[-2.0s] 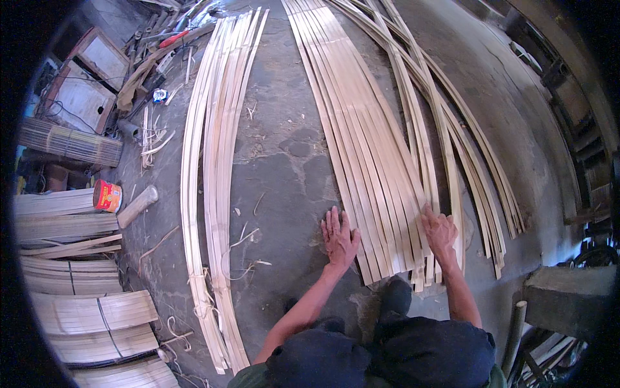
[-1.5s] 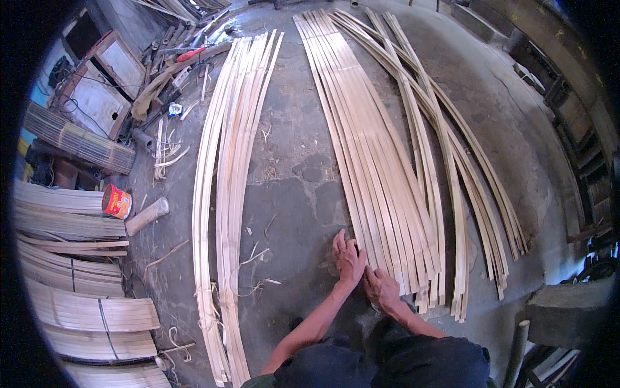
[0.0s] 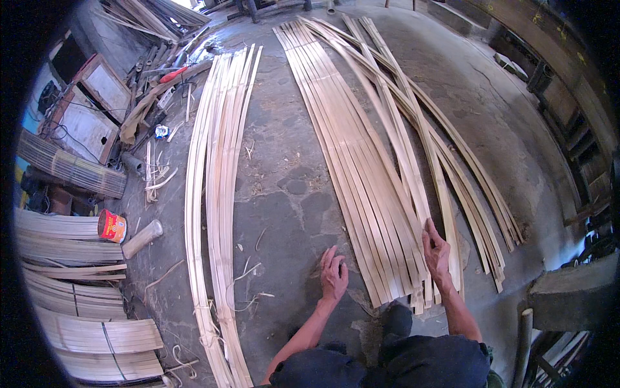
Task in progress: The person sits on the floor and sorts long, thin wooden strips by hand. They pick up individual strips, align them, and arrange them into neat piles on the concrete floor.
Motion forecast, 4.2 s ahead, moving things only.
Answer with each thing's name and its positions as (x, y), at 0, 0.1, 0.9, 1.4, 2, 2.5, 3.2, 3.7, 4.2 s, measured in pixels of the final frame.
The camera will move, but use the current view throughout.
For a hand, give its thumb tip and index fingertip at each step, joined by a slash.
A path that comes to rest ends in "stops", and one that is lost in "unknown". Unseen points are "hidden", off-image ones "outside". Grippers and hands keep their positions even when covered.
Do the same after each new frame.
long thin wooden strip: (392, 136) (384, 141) (392, 156) (390, 161) (390, 158) (390, 153) (389, 148) (381, 136) (380, 138)
left hand: (343, 264)/(343, 258) (343, 265)/(343, 258) (342, 266)/(342, 258) (340, 266)/(340, 258) (342, 266)/(341, 260) (375, 293)/(377, 286) (406, 283)/(407, 277) (403, 267)/(404, 263) (406, 238)/(404, 235)
right hand: (426, 233)/(431, 220) (425, 234)/(430, 221) (428, 242)/(431, 230) (425, 241)/(428, 229) (423, 241)/(426, 229) (422, 244)/(423, 231) (424, 245)/(425, 233) (423, 251)/(427, 238) (418, 250)/(425, 233)

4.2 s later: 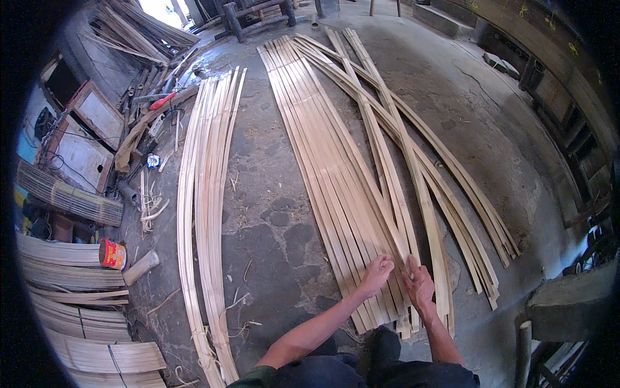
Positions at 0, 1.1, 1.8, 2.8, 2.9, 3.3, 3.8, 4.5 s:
long thin wooden strip: (360, 163) (442, 151) (450, 163) hidden hidden hidden hidden hidden
long thin wooden strip: hidden hidden (366, 183) (388, 152) (389, 153) (393, 175) (390, 172) hidden
long thin wooden strip: hidden hidden hidden (355, 173) (355, 173) (355, 173) (355, 173) (417, 154)
left hand: (392, 263)/(391, 258) (357, 294)/(359, 289) (288, 319)/(278, 307) (291, 318)/(280, 306) (290, 318)/(279, 306) (291, 318)/(280, 306) (290, 318)/(279, 306) (384, 262)/(381, 239)
right hand: (405, 275)/(412, 257) (487, 247)/(492, 234) (437, 257)/(439, 252) (415, 262)/(425, 250) (417, 263)/(426, 251) (418, 276)/(427, 264) (393, 268)/(398, 259) (461, 239)/(466, 229)

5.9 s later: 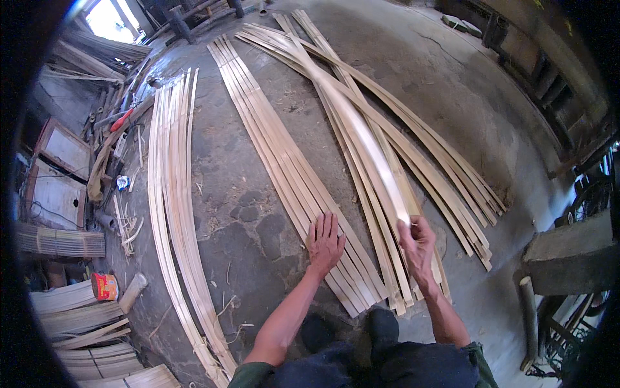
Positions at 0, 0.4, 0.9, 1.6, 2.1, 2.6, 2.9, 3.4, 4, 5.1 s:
long thin wooden strip: (358, 131) (368, 127) (377, 132) (382, 137) hidden hidden hidden hidden hidden hidden
long thin wooden strip: (295, 155) (295, 155) (295, 155) (295, 155) (318, 127) (403, 108) (409, 104) (408, 116) hidden hidden
long thin wooden strip: hidden hidden hidden hidden (288, 154) (288, 154) (288, 154) (288, 154) (299, 148) (355, 147)
left hand: (344, 236)/(334, 215) (344, 236)/(334, 216) (343, 237)/(333, 216) (345, 236)/(335, 216) (342, 236)/(332, 215) (342, 238)/(331, 216) (340, 239)/(330, 217) (340, 238)/(329, 217) (330, 234)/(321, 217) (329, 234)/(321, 219)
right hand: (400, 223)/(400, 222) (408, 229)/(416, 215) (424, 230)/(431, 218) (390, 252)/(389, 244) (390, 230)/(388, 234) (461, 179)/(466, 168) (475, 166)/(479, 158) (437, 192)/(437, 189) (366, 244)/(366, 243) (394, 243)/(399, 230)

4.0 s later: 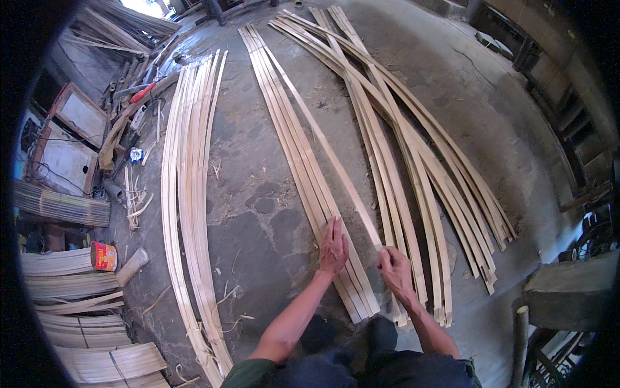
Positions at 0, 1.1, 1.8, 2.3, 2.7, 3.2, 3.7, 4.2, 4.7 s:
long thin wooden strip: (325, 145) (381, 153) (377, 144) hidden hidden hidden hidden hidden hidden
long thin wooden strip: (306, 147) (306, 147) (339, 135) (416, 136) (428, 155) (415, 141) hidden hidden hidden
long thin wooden strip: hidden hidden (303, 153) (303, 153) (303, 153) (303, 154) (403, 132) (411, 136) (409, 146)
right hand: (380, 252)/(380, 251) (407, 255)/(413, 242) (393, 252)/(392, 255) (474, 224)/(480, 215) (477, 239)/(483, 231) (354, 274)/(357, 267) (429, 241)/(430, 234) (435, 241)/(440, 232) (415, 256)/(419, 243)

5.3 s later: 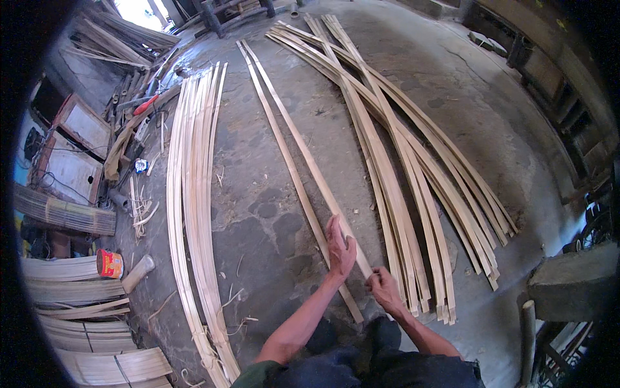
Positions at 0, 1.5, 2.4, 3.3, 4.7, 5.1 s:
long thin wooden strip: (310, 160) (434, 126) (431, 124) hidden hidden hidden
long thin wooden strip: (290, 162) (290, 162) (280, 163) (373, 151) hidden hidden
left hand: (347, 239)/(336, 217) (328, 258)/(310, 241) (319, 245)/(321, 245) (372, 257)/(365, 240) (267, 339)/(250, 332) (256, 358)/(236, 358)
right hand: (372, 274)/(372, 272) (491, 205)/(494, 195) (452, 223)/(455, 211) (395, 262)/(402, 244) (310, 302)/(303, 297) (310, 313)/(304, 309)

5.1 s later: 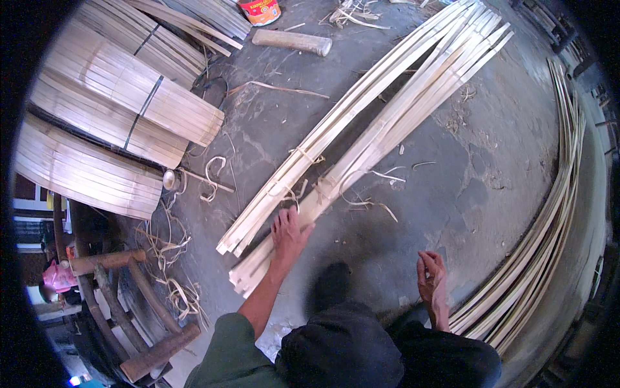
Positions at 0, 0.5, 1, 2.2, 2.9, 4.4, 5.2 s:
tied bundle of wooden strips: (341, 113) (355, 97) (383, 85) (407, 54) (453, 134) (456, 156) (454, 163)
left hand: (312, 228)/(295, 209) (283, 197)/(267, 180) (284, 220)/(275, 216) (289, 256)/(281, 253) (346, 258)/(329, 256) (369, 267)/(357, 261) (370, 269)/(357, 263)
right hand: (421, 261)/(421, 252) (411, 260)/(411, 252) (401, 168)/(401, 165) (386, 109)/(367, 116) (416, 165)/(408, 166) (422, 218)/(415, 225) (429, 221)/(420, 227)

